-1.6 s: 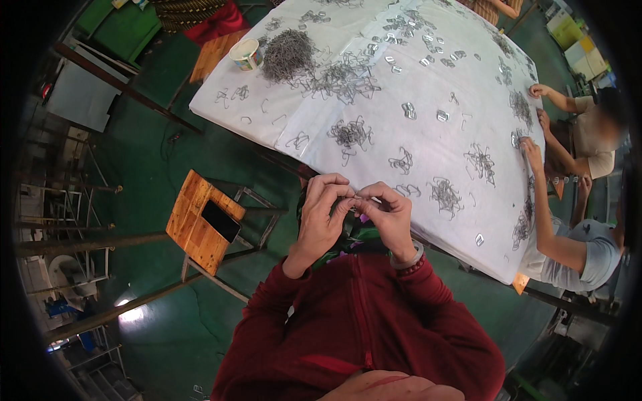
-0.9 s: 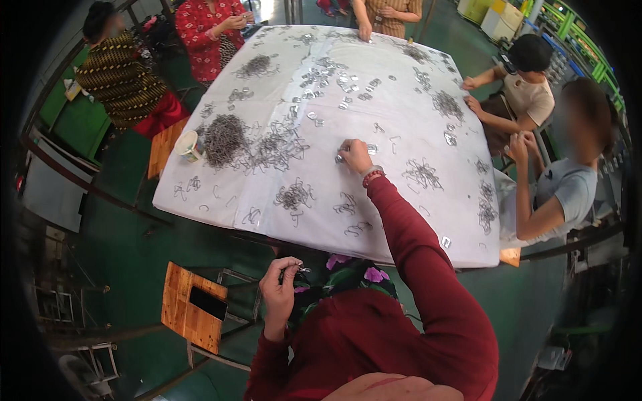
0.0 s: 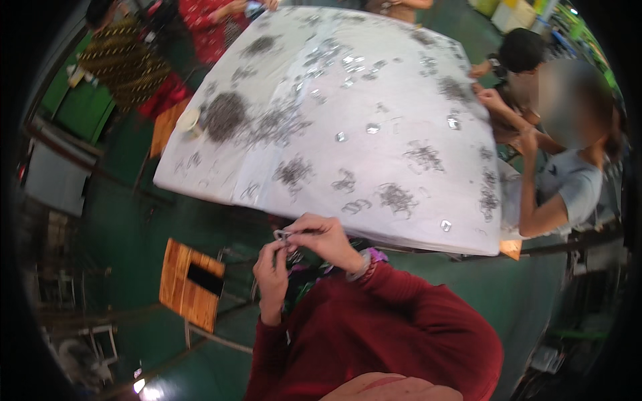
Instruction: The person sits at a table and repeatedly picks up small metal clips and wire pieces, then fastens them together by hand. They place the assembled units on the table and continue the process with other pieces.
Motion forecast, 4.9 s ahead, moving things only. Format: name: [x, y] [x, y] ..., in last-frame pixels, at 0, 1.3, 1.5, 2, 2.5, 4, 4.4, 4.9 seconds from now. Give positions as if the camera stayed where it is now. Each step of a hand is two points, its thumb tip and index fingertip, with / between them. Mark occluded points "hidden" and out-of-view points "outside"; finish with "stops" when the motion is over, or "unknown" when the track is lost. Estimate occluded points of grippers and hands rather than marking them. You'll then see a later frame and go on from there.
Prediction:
chain of metal clips and wire hooks: [292, 256] [295, 232] [291, 228] [287, 230] [289, 236] [298, 231] [294, 224] [288, 224]
flat metal clip: [281, 236] [290, 223] [284, 222] [280, 218] hidden hidden hidden hidden
flat metal clip: [341, 136] [341, 136] [341, 136] [341, 136] [343, 140] [291, 215] [287, 214] [283, 219]
bent wire hook: hidden [269, 164] [270, 190] [282, 219] hidden hidden hidden hidden
left hand: [284, 245]/[284, 241] [266, 166]/[266, 166] [266, 196]/[267, 194] [280, 224]/[279, 220] [284, 230]/[284, 230] [294, 227]/[290, 224] [290, 228]/[286, 225] [250, 201]/[251, 197]
right hand: [293, 237]/[288, 232] [303, 230]/[298, 227] [301, 226]/[296, 223] [291, 226]/[285, 218] [349, 141]/[342, 140] [301, 215]/[297, 208] [297, 215]/[294, 209] [296, 223]/[293, 217]

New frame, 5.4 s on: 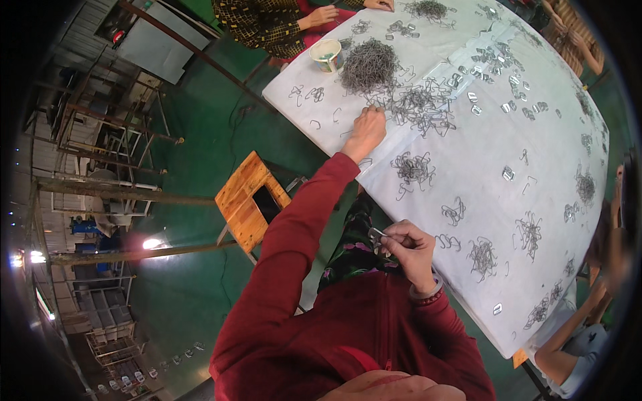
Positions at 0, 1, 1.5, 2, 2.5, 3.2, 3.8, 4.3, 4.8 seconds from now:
flat metal clip: [508, 173] [508, 173] [505, 167] [390, 228] [382, 227] [387, 235] [377, 236] [386, 237] hidden
bent wire hook: [374, 107] [375, 233] hidden hidden hidden hidden hidden hidden hidden
bent wire hook: hidden hidden hidden hidden hidden [392, 104] [391, 172] [383, 231] hidden
left hand: [379, 120]/[377, 116] [368, 231]/[369, 226] [369, 235]/[371, 232] [378, 236]/[381, 232] [376, 238]/[377, 225] [392, 112]/[389, 110] [385, 182]/[384, 182] [377, 235]/[376, 231] [375, 235]/[377, 234]
right hand: [385, 241]/[386, 235] [404, 226]/[406, 211] [505, 166]/[511, 171] [398, 233]/[397, 223] [390, 234]/[389, 227] [393, 242]/[391, 235] [385, 245]/[385, 234] [387, 241]/[389, 233] [505, 161]/[510, 157]

